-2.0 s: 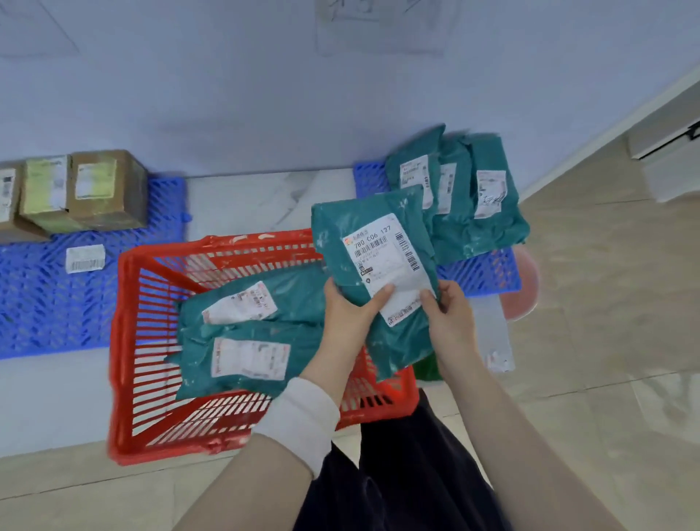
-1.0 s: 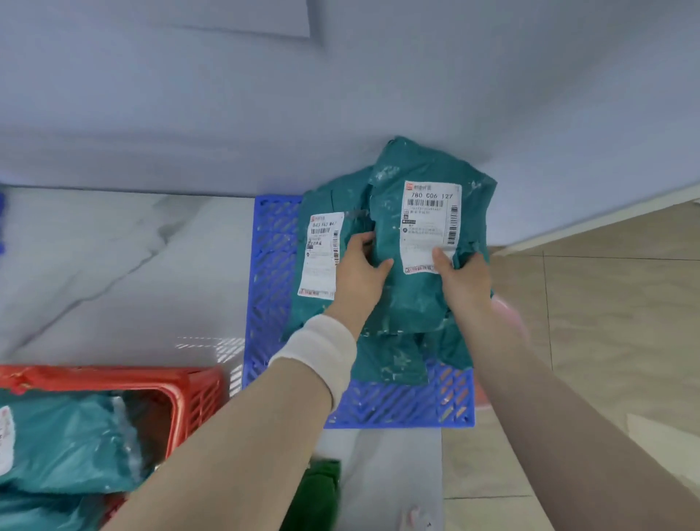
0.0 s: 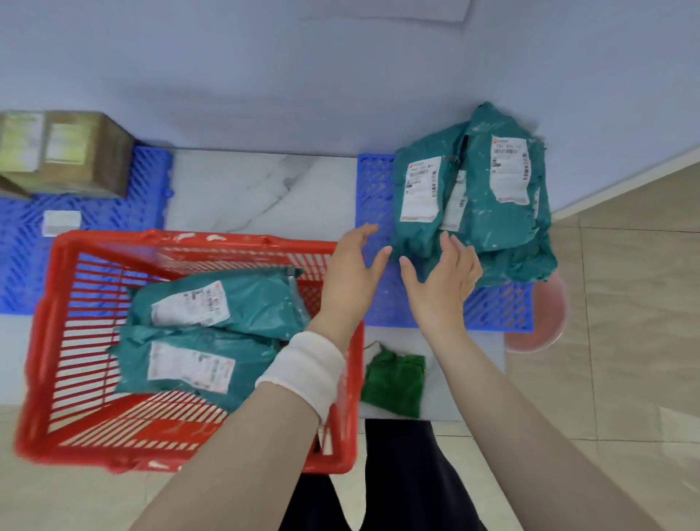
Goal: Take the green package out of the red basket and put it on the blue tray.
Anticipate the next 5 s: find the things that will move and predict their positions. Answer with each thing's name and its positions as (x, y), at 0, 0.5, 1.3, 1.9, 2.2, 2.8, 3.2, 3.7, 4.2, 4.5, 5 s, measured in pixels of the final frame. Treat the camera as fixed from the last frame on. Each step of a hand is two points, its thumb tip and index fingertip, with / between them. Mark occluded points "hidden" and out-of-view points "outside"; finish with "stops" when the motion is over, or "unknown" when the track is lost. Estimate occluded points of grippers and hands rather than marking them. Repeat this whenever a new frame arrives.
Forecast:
green package with white label: (195, 367) (195, 367) (190, 375) (273, 292) (429, 281) (489, 172) (481, 178) stops
long green package with white label: (217, 303) (217, 303) (217, 303) (217, 303) (217, 303) (217, 303) (217, 303) (217, 303) (217, 303) (218, 309) (237, 315)
left hand: (388, 248)/(376, 227) (195, 356)/(188, 315) (169, 341)/(179, 330) (245, 278)/(241, 266) (408, 262)/(407, 261) (470, 167)/(445, 168) (458, 177)/(424, 171) (400, 225)/(387, 212) (219, 307)/(212, 290) (182, 324)/(150, 311) (175, 312)/(157, 321)
right hand: (403, 256)/(446, 232) (230, 372)/(273, 329) (187, 365)/(214, 336) (277, 328)/(376, 279) (441, 289)/(452, 278) (511, 158)/(522, 162) (498, 170)/(526, 168) (420, 237)/(458, 211) (249, 326)/(287, 301) (250, 323)/(298, 301) (249, 303)/(281, 294)

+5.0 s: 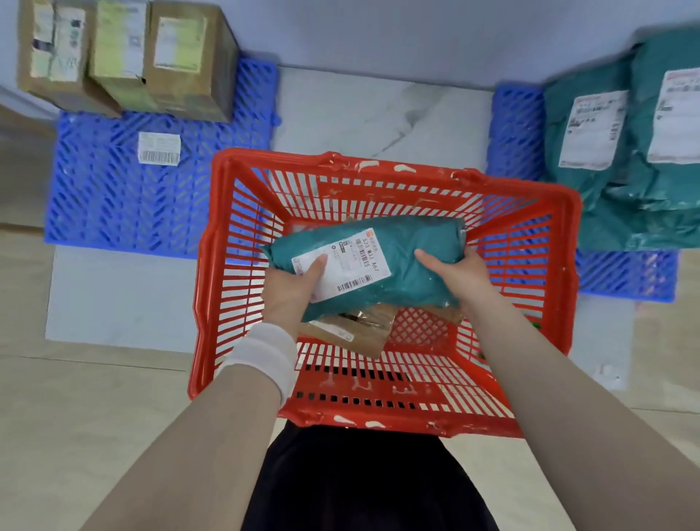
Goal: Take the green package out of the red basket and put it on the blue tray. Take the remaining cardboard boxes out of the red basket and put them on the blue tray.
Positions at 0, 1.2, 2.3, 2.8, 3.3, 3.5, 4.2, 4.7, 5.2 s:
long green package with white label: (366, 264) (686, 270) (631, 244) stops
wide cardboard box with taped seam: (348, 328) (348, 328) (348, 328) (348, 328) (343, 308) (342, 307) (321, 285) (57, 252) (24, 199)
left hand: (322, 255)/(291, 265) outside/(649, 236) (681, 238)/(643, 218) (450, 272)/(422, 258) (319, 290)/(293, 268) (324, 283)/(289, 263) (235, 240)/(189, 222) outside outside
right hand: (414, 250)/(434, 243) outside outside (520, 297)/(553, 260) (386, 314)/(406, 323) (370, 304)/(390, 321) (348, 281)/(395, 262) (47, 290)/(114, 282) outside/(56, 205)

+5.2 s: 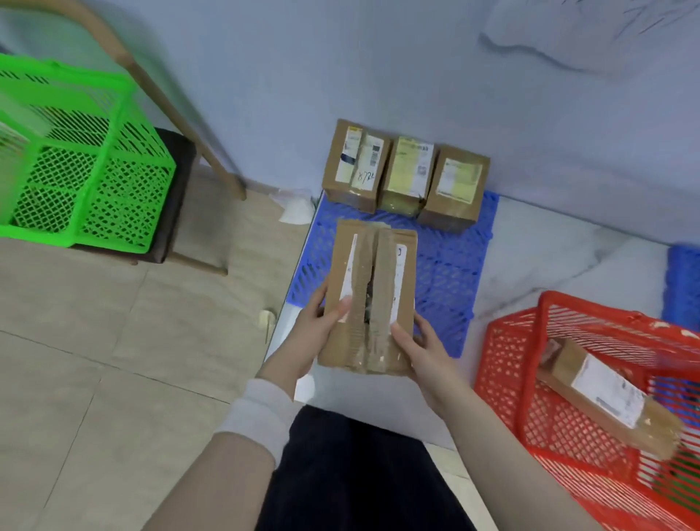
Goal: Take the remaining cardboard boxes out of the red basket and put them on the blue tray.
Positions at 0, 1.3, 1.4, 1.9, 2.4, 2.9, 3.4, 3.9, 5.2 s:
wide cardboard box with taped seam: (370, 296) (328, 244) stops
long narrow cardboard box with white label: (610, 396) (610, 396) (610, 396) (610, 396) (611, 393) (611, 402) (682, 400) (506, 315) (432, 238)
left hand: (353, 297)/(346, 278) (398, 269)/(387, 248) (438, 287)/(424, 262) (613, 397)/(595, 366) (592, 379)/(550, 355) (593, 378)/(567, 366) (659, 388)/(597, 365) (447, 294)/(401, 281) (397, 219)/(367, 210)
right hand: (388, 323)/(400, 308) (405, 300)/(420, 288) (439, 324)/(451, 306) (635, 423)/(643, 412) (667, 424)/(664, 433) (680, 432)/(687, 448) outside (599, 343)/(628, 340) (473, 247)/(497, 254)

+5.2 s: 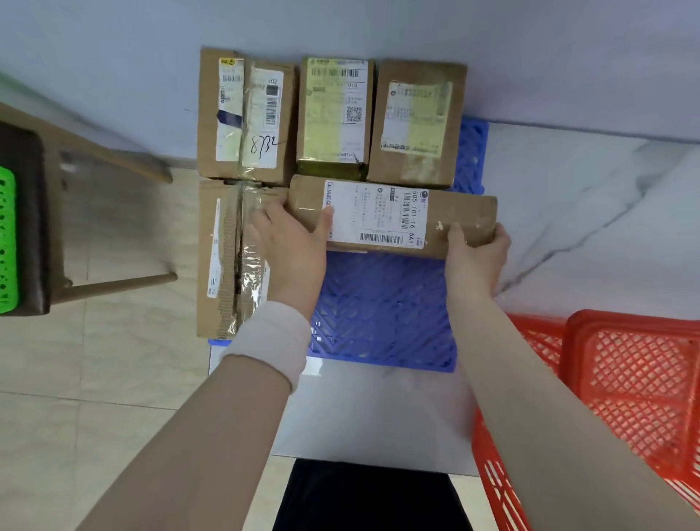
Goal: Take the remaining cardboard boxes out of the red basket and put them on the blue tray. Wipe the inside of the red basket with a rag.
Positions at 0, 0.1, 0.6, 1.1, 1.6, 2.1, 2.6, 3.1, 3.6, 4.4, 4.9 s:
long narrow cardboard box with white label: (392, 217) (391, 217) (378, 211) stops
red plastic basket: (607, 416) (607, 416) (607, 416) (607, 416) (607, 416) (607, 416) (607, 416) (607, 416) (607, 416) (625, 432) (626, 417)
left hand: (327, 206)/(281, 197) (329, 207)/(277, 191) (530, 354)/(458, 288) outside outside outside outside outside outside outside/(689, 267) outside/(676, 267)
right hand: (454, 225)/(493, 224) (456, 226)/(504, 227) (596, 411)/(673, 335) outside outside outside outside outside outside outside outside

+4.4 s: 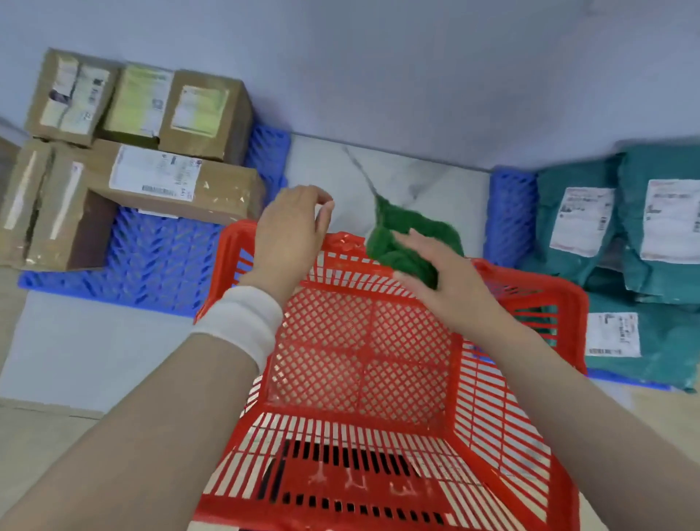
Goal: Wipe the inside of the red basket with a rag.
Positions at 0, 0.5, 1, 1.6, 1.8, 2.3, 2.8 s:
green rag: (410, 241) (376, 259) (378, 259) (391, 265) (400, 264) (381, 261) (389, 259)
red plastic basket: (377, 378) (373, 358) (377, 363) (378, 362) (373, 365) (377, 366) (380, 365)
right hand: (392, 276)/(393, 238) (376, 225)/(392, 241) (362, 260)/(360, 231) (386, 244)/(389, 230) (396, 263)/(408, 237) (379, 262)/(370, 232) (380, 260)/(360, 244)

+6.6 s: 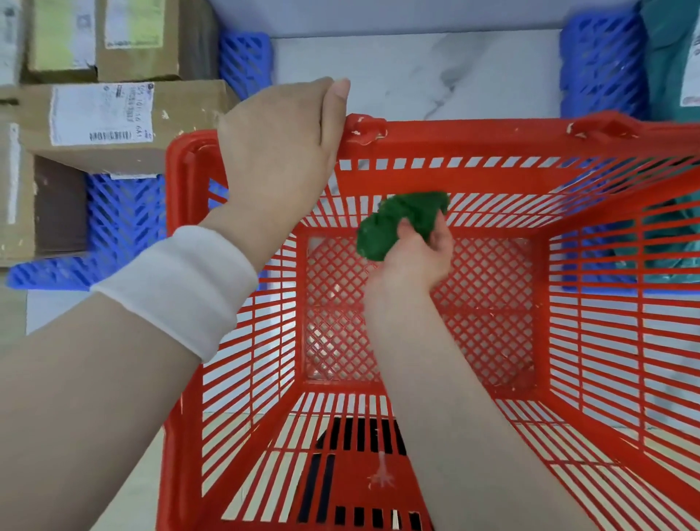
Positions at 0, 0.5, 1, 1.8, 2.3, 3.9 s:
green rag: (399, 221) (342, 221) (432, 219) (440, 139) (469, 156) hidden
red plastic basket: (432, 323) (435, 320) (446, 327) (447, 330) (453, 328) (441, 315)
right hand: (386, 217)/(409, 199) (343, 227)/(363, 218) (440, 219)/(456, 202) (448, 191)/(436, 121) (436, 62)/(458, 97) unknown

